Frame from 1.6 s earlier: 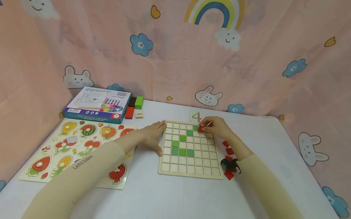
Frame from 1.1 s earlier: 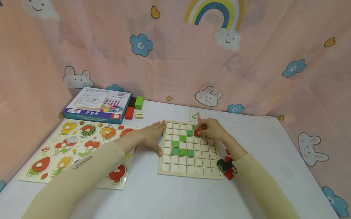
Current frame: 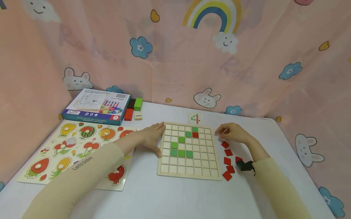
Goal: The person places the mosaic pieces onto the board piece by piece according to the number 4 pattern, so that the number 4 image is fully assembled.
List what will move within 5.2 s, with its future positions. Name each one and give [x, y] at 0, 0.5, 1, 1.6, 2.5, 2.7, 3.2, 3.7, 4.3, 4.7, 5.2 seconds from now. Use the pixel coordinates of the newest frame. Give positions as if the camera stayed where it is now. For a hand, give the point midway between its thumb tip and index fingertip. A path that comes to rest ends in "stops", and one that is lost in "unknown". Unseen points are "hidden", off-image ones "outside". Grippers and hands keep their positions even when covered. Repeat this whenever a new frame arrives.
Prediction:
red square mosaic tile: [225, 145] [225, 145] [224, 141] [211, 133] [196, 141] stops
red square mosaic tile: [228, 153] [228, 153] [228, 153] [228, 153] [228, 153] [228, 153] [228, 153] [228, 153] [227, 148] [216, 138] [199, 143]
right hand: [218, 136] [226, 144] [226, 143] [211, 133] [197, 139] [196, 139] [209, 143] [230, 153] [227, 147] [217, 138] [200, 141]

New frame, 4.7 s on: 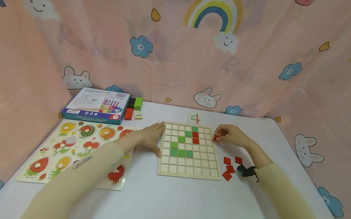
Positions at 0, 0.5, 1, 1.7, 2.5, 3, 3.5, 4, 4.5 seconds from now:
red square mosaic tile: [216, 138] [199, 142] [197, 147] stops
red square mosaic tile: [227, 161] [227, 161] [227, 161] [227, 161] [225, 157] [221, 148] [201, 150] [197, 153] [196, 154]
right hand: [217, 138] [200, 141] [197, 146] [211, 147] [227, 159] [222, 148] [203, 148] [198, 153] [204, 149]

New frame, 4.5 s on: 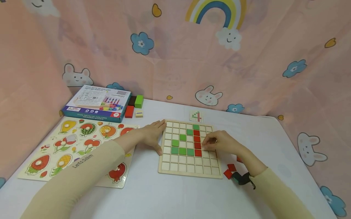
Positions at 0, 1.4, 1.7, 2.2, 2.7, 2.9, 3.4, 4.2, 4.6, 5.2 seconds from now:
red square mosaic tile: [239, 159] [237, 153] [234, 151] [216, 148] [201, 156] [199, 158] stops
red square mosaic tile: [231, 167] [231, 167] [231, 167] [231, 167] [231, 167] [231, 167] [231, 167] [231, 167] [230, 165] [222, 154]
right hand: [205, 148] [239, 155] [235, 150] [215, 147] [201, 155] [200, 158] [203, 158] [232, 169] [230, 167] [221, 154]

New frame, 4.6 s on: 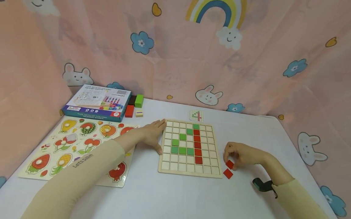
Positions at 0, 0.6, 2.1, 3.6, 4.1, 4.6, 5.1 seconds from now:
red square mosaic tile: [230, 164] [222, 154] [199, 169] stops
red square mosaic tile: [228, 173] [228, 173] [228, 173] [227, 161] [215, 148] [206, 153] [206, 153]
right hand: [230, 167] [221, 154] [204, 167] [231, 161] [216, 148] [206, 151] [206, 153]

